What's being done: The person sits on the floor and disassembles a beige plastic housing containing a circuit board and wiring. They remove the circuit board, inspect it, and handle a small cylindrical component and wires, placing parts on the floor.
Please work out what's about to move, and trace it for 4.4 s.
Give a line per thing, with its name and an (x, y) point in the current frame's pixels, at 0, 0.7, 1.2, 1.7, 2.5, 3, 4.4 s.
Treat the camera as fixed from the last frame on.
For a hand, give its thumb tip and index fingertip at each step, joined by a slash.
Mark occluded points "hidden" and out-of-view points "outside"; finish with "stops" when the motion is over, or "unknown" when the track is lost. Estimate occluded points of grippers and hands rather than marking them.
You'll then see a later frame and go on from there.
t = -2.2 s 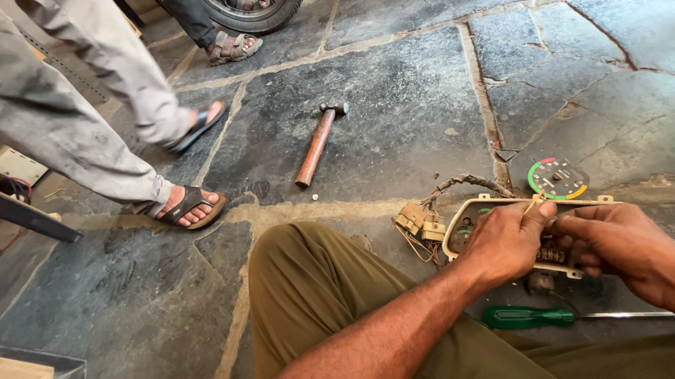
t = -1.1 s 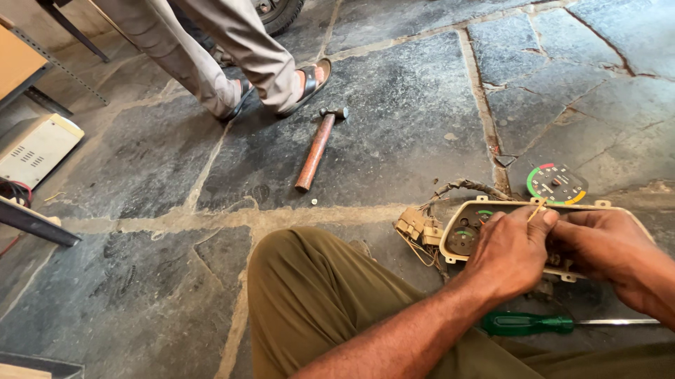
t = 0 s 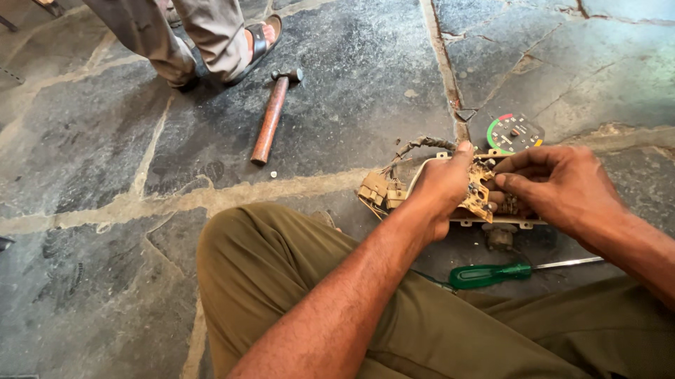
tan circuit board: (480, 187) (476, 187) (479, 179) (475, 178) (488, 170) (496, 162) (486, 156)
left hand: (467, 141)/(485, 166) (470, 140)/(484, 164) (487, 139)/(491, 164) (480, 132)/(502, 159) (486, 129)/(512, 161) (488, 128)/(505, 160) (462, 116)/(484, 154)
right hand: (505, 180)/(498, 177) (496, 181)/(500, 176) (502, 172)/(495, 182) (500, 175)/(495, 173) (505, 174)/(496, 177) (503, 171)/(496, 173) (500, 173)/(504, 163)

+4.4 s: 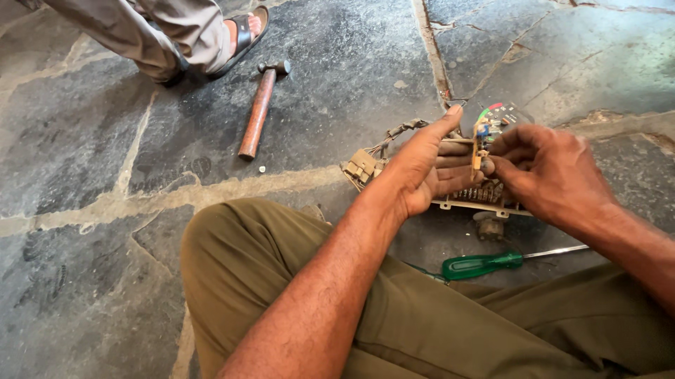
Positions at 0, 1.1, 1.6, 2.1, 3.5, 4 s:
tan circuit board: (479, 147) (484, 142) (486, 144) (486, 140) (422, 107) (422, 104)
beige plastic instrument housing with wiring: (482, 180) (482, 180) (482, 180) (482, 180) (481, 193) (496, 188)
left hand: (454, 107)/(476, 145) (470, 162)/(488, 109) (479, 181)/(489, 113) (470, 179)/(487, 116) (448, 107)/(436, 84) (447, 106)/(434, 81)
right hand: (492, 164)/(496, 154) (488, 167)/(498, 155) (495, 170)/(504, 171) (490, 171)/(497, 169) (494, 184)/(497, 155) (535, 186)/(552, 159)

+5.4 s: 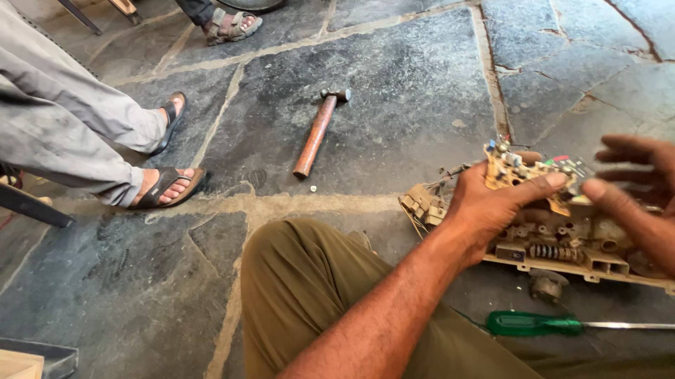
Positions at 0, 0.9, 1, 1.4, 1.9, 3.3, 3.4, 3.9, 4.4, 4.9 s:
tan circuit board: (530, 177) (576, 171) (574, 172) (573, 173) (574, 174) stops
left hand: (556, 182)/(540, 164) (535, 165)/(526, 153) (533, 168)/(524, 154) (524, 174)/(525, 158) (524, 174)/(526, 157) (525, 176)/(528, 161) (526, 176)/(527, 161) (526, 177)/(528, 161) (536, 173)/(527, 161) (537, 174)/(533, 160)
right hand: (587, 193)/(616, 142) (576, 205)/(610, 147) (572, 208)/(605, 142) (576, 209)/(607, 144) (574, 208)/(607, 143) (567, 219)/(593, 150) (570, 220)/(592, 151) (572, 220)/(593, 153) (565, 218)/(588, 150) (559, 216)/(583, 149)

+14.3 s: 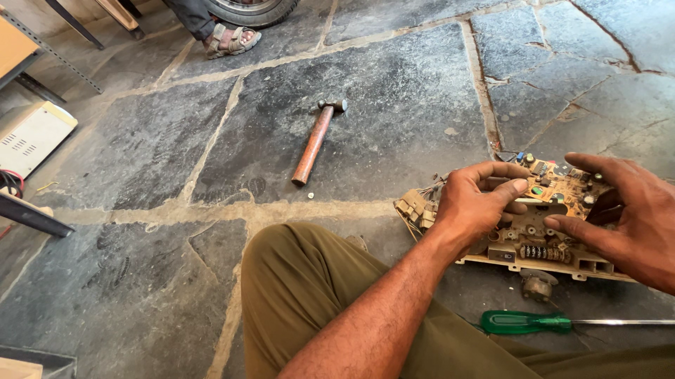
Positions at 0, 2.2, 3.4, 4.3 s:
tan circuit board: (558, 184) (547, 191) (525, 197) (508, 182)
left hand: (523, 184)/(525, 175) outside (492, 151)/(539, 176) (475, 156)/(517, 162)
right hand: (552, 225)/(576, 159) (543, 227)/(569, 165) (541, 239)/(551, 169) (538, 231)/(551, 162)

